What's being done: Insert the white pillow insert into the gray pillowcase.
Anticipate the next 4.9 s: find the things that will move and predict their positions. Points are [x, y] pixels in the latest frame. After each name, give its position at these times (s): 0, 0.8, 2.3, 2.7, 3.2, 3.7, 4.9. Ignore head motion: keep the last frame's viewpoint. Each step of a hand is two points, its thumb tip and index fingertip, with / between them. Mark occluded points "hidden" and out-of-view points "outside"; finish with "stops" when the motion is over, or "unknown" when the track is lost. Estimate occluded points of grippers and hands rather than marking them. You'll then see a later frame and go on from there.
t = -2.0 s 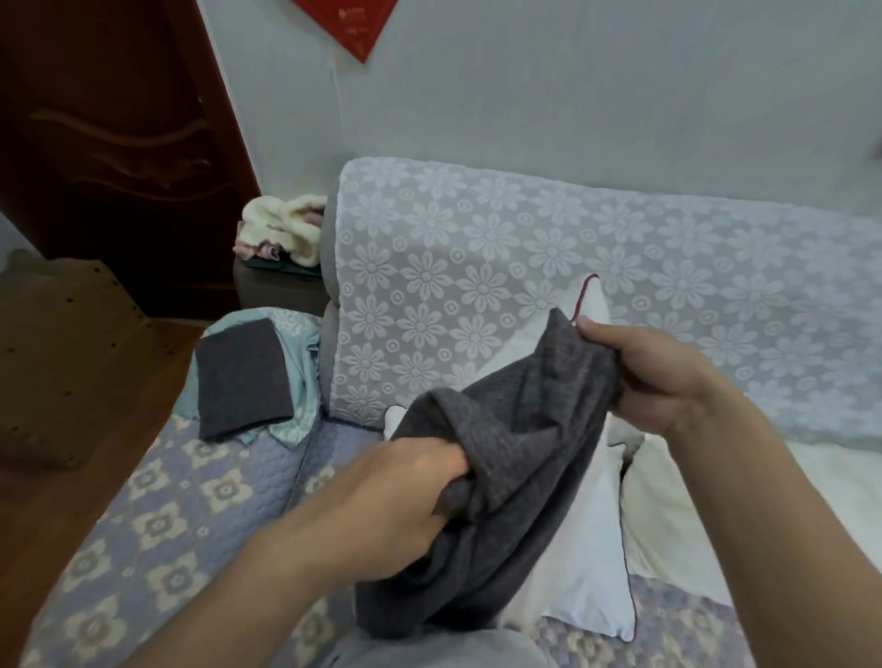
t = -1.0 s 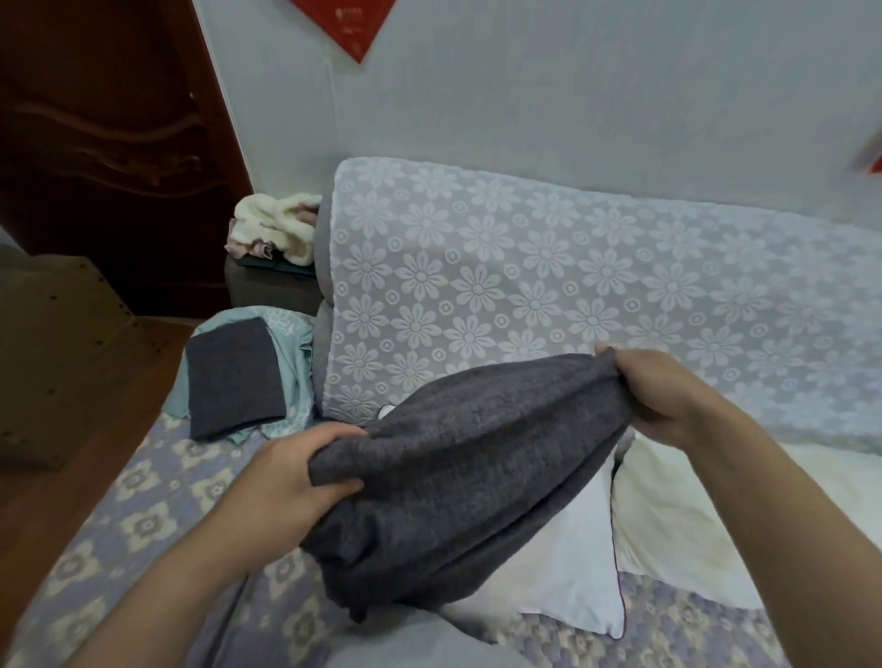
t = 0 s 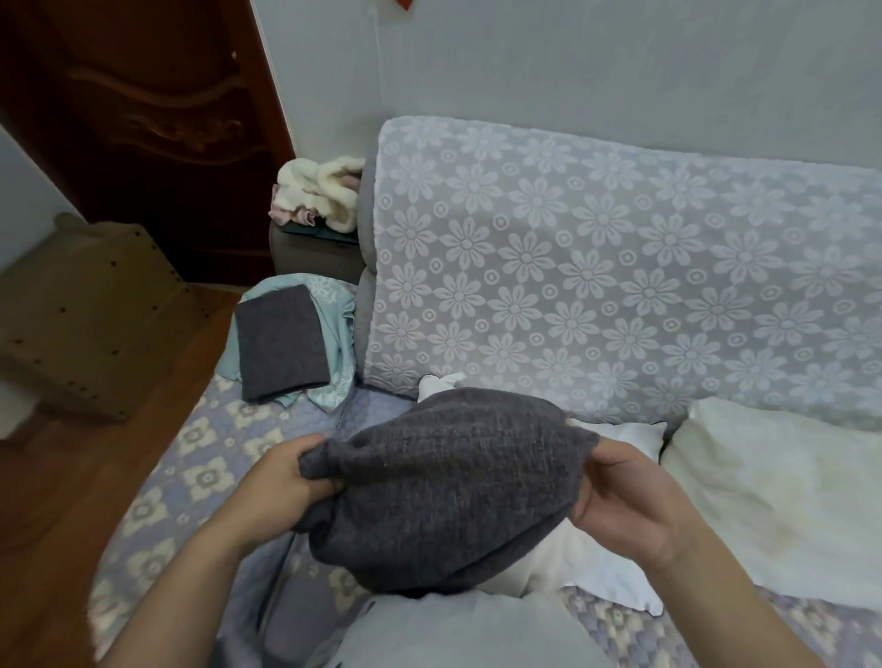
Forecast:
gray pillowcase: [448, 489] [416, 533] [508, 340] [439, 453] [445, 492] [453, 474] [445, 500]
white pillow insert with red piping: [531, 567] [520, 574] [613, 464] [505, 532] [521, 543] [528, 519] [519, 532]
left hand: [341, 483]/[338, 474] [512, 510]/[492, 431] [446, 426]/[456, 415] [316, 581]/[339, 567] [375, 461]/[359, 456] [436, 512]/[434, 518] [364, 475]/[365, 481]
right hand: [553, 440]/[524, 418] [521, 456]/[515, 456] [660, 548]/[668, 543] [532, 578]/[535, 566] [552, 494]/[543, 480] [541, 473]/[542, 470] [401, 483]/[406, 486]

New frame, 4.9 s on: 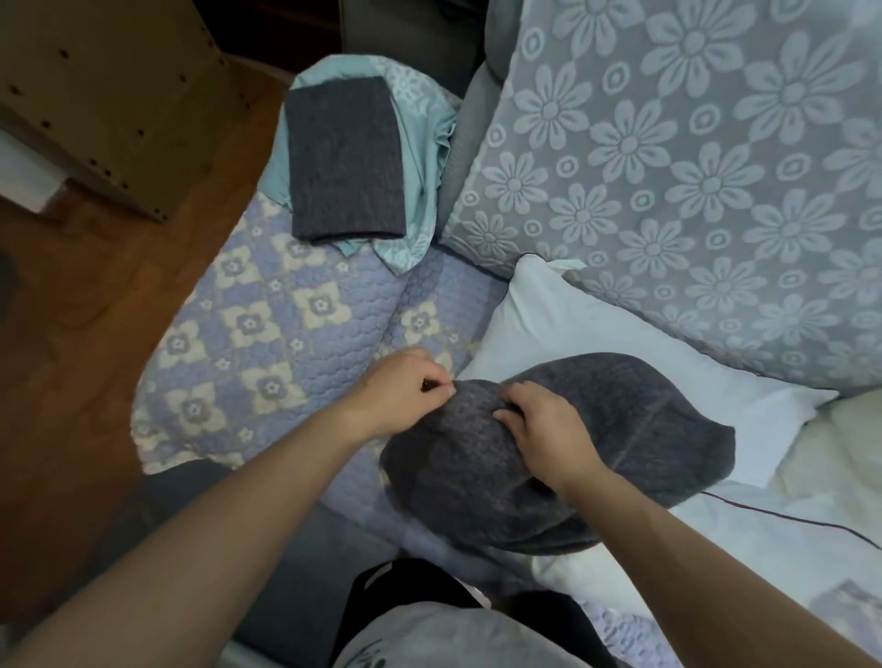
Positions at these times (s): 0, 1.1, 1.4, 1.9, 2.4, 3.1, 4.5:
gray pillowcase: [558, 448] [574, 449] [577, 450] [550, 436] [622, 457] [624, 457] [606, 569]
white pillow insert with red piping: [668, 530] [687, 543] [685, 543] [640, 532] [701, 590] [730, 581] outside
left hand: [452, 387]/[450, 392] [429, 400]/[429, 402] [437, 412]/[444, 402] [499, 463]/[475, 431] [521, 456]/[483, 407] [592, 542]/[588, 544] [524, 573]/[523, 493]
right hand: [498, 408]/[505, 413] [499, 399]/[509, 410] [509, 407]/[513, 413] [652, 438]/[660, 462] [754, 519]/[774, 515] [685, 491]/[690, 492] [691, 513]/[705, 550]

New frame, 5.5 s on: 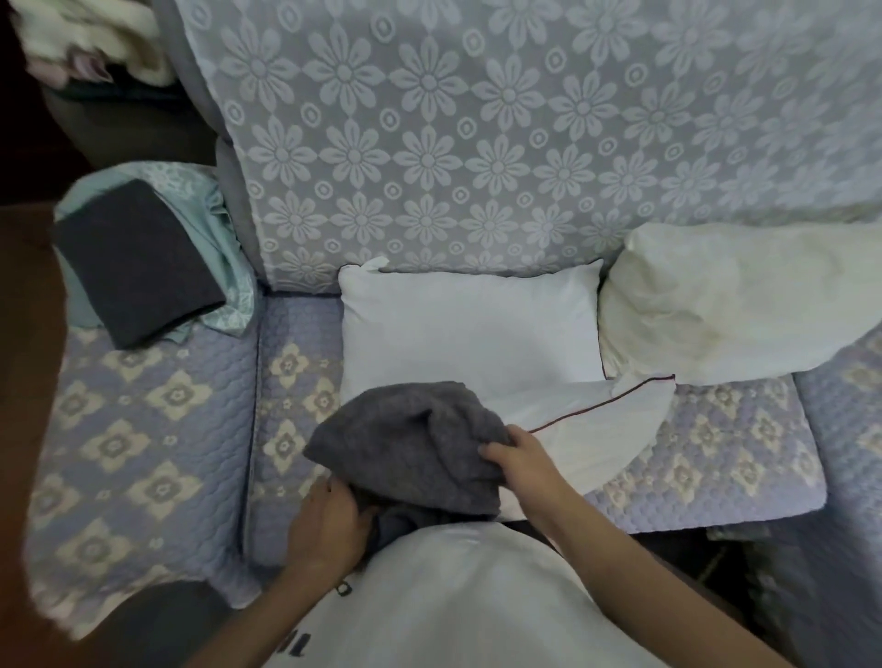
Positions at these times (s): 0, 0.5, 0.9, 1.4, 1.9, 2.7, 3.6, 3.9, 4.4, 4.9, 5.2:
gray pillowcase: [411, 452] [417, 447] [437, 457] [437, 439] [414, 378] [318, 427] [247, 410] [238, 426] [229, 420] [234, 403] [219, 404]
white pillow insert with red piping: [565, 443] [555, 482] [582, 427] [573, 440] [541, 461] [423, 547] [326, 573] [337, 571] [338, 571] [333, 562] [327, 562]
left hand: [370, 503]/[346, 500] [260, 499]/[261, 479] [473, 443]/[463, 398] [571, 482]/[532, 419] [464, 414]/[453, 389] [376, 472]/[367, 476] [231, 426]/[227, 394] [290, 478]/[275, 459] [266, 467]/[268, 460] [253, 449]/[245, 427] [184, 413]/[184, 391]
right hand: [480, 449]/[480, 445] [554, 431]/[553, 439] [554, 453]/[562, 461] [590, 447]/[593, 384] [549, 425]/[552, 400] [418, 451]/[422, 422] [288, 444]/[290, 424] [328, 428]/[332, 406] [302, 436]/[316, 423] [279, 442]/[291, 422] [252, 457]/[251, 420]

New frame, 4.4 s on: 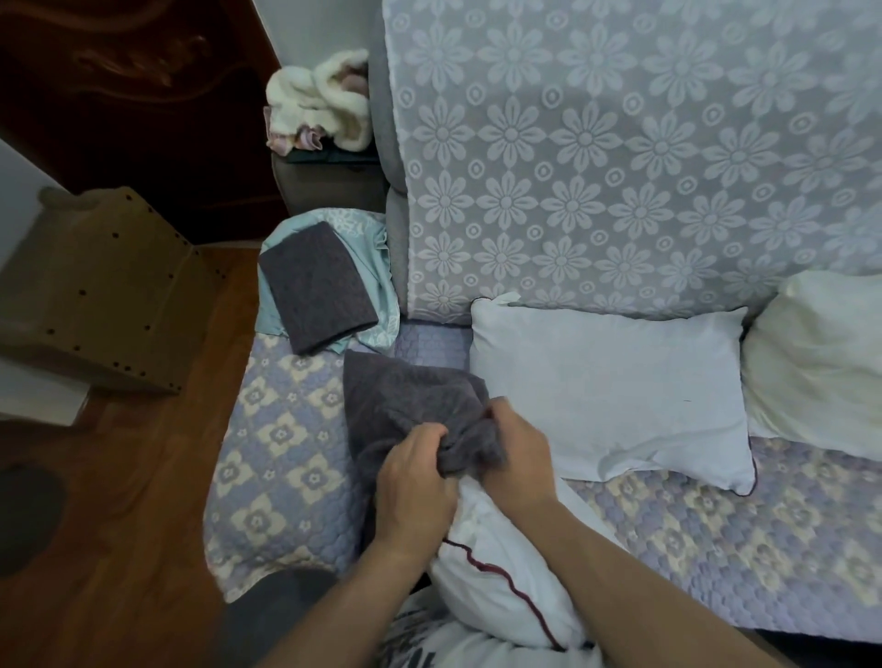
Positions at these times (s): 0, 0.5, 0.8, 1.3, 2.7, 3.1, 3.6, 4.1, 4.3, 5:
gray pillowcase: [413, 410] [418, 397] [407, 395] [401, 389] [409, 392] [414, 388] stops
white pillow insert with red piping: [503, 565] [498, 555] [494, 554] [492, 554] [497, 539] [501, 536] [497, 538] [517, 516] [512, 503] [541, 488]
left hand: [442, 456]/[446, 449] [429, 439]/[427, 418] [383, 398]/[380, 382] [405, 422]/[408, 414] [450, 433]/[456, 413] [453, 438]/[459, 421] [442, 420]/[452, 417] [451, 410]/[464, 416] [457, 415]/[469, 413] [465, 460]/[498, 428]
right hand: [469, 434]/[481, 425] [454, 435]/[460, 420] [432, 446]/[431, 414] [441, 439]/[437, 422] [450, 453]/[458, 447] [446, 457]/[450, 444] [456, 451]/[476, 467] [518, 403]/[500, 432] [540, 516]/[545, 456] [510, 445]/[512, 449]

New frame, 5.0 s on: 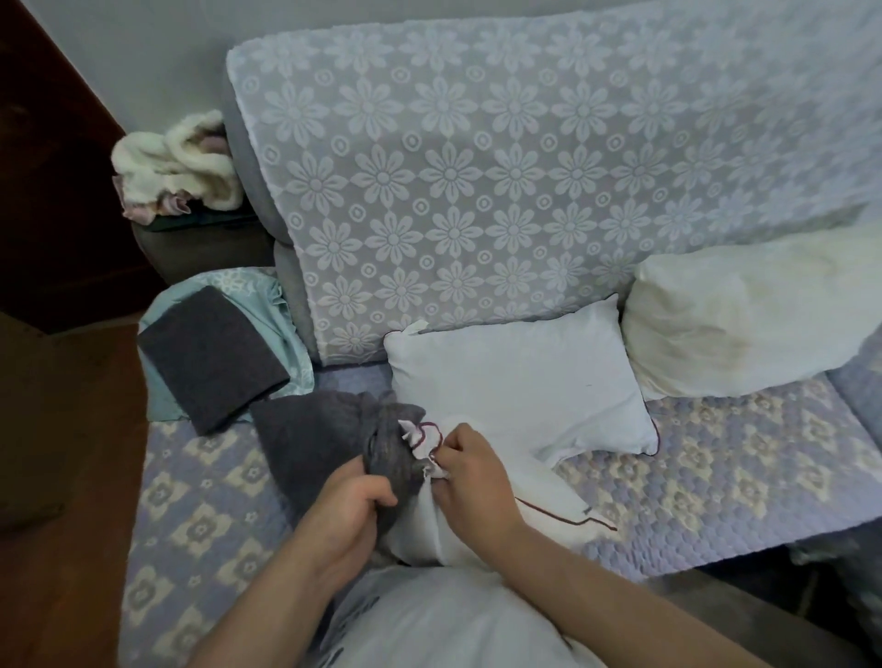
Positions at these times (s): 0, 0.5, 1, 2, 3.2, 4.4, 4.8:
gray pillowcase: [335, 445] [339, 446] [357, 453] [378, 465] [386, 445] [493, 445] [484, 452]
white pillow insert with red piping: [475, 510] [469, 517] [479, 514] [485, 548] [549, 473] [571, 540] [542, 545]
left hand: [397, 506]/[424, 464] [372, 514]/[400, 479] [416, 507]/[432, 477] [449, 542]/[458, 481] [454, 528]/[442, 520] [444, 407]/[441, 412] [409, 421]/[416, 392]
right hand: [440, 476]/[443, 479] [457, 479]/[441, 470] [430, 501]/[417, 504] [473, 480]/[450, 475] [512, 454]/[498, 497] [642, 415]/[662, 429] [618, 399]/[629, 409]

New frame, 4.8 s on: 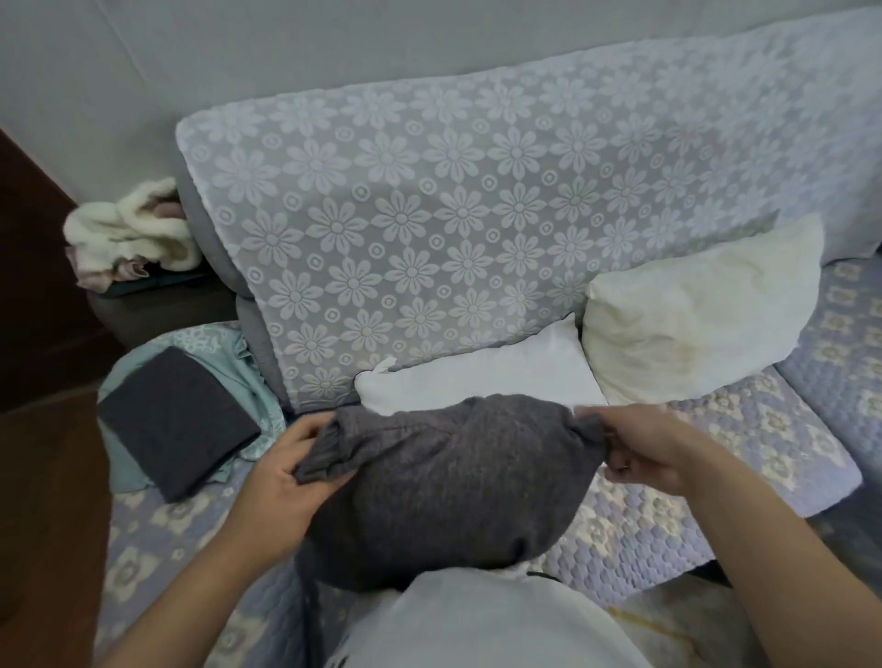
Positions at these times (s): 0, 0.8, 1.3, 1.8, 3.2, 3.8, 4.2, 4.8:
gray pillowcase: [448, 485] [438, 523] [462, 528] [452, 524] [427, 522] [443, 493] [462, 505] [506, 515]
white pillow insert with red piping: [510, 570] [540, 420] [551, 419] [547, 417] hidden hidden hidden hidden
left hand: [369, 463]/[373, 434] [306, 578]/[318, 550] [365, 658]/[372, 615] [363, 633]/[363, 596] [260, 568]/[268, 538] [376, 491]/[342, 453] [307, 444]/[338, 438] [373, 509]/[372, 517]
right hand: [572, 417]/[583, 425] [526, 428]/[511, 427] [529, 435]/[517, 431] [518, 439]/[508, 429] [525, 411]/[522, 416] [540, 434]/[526, 413] [591, 444]/[578, 433] [402, 523]/[409, 505]

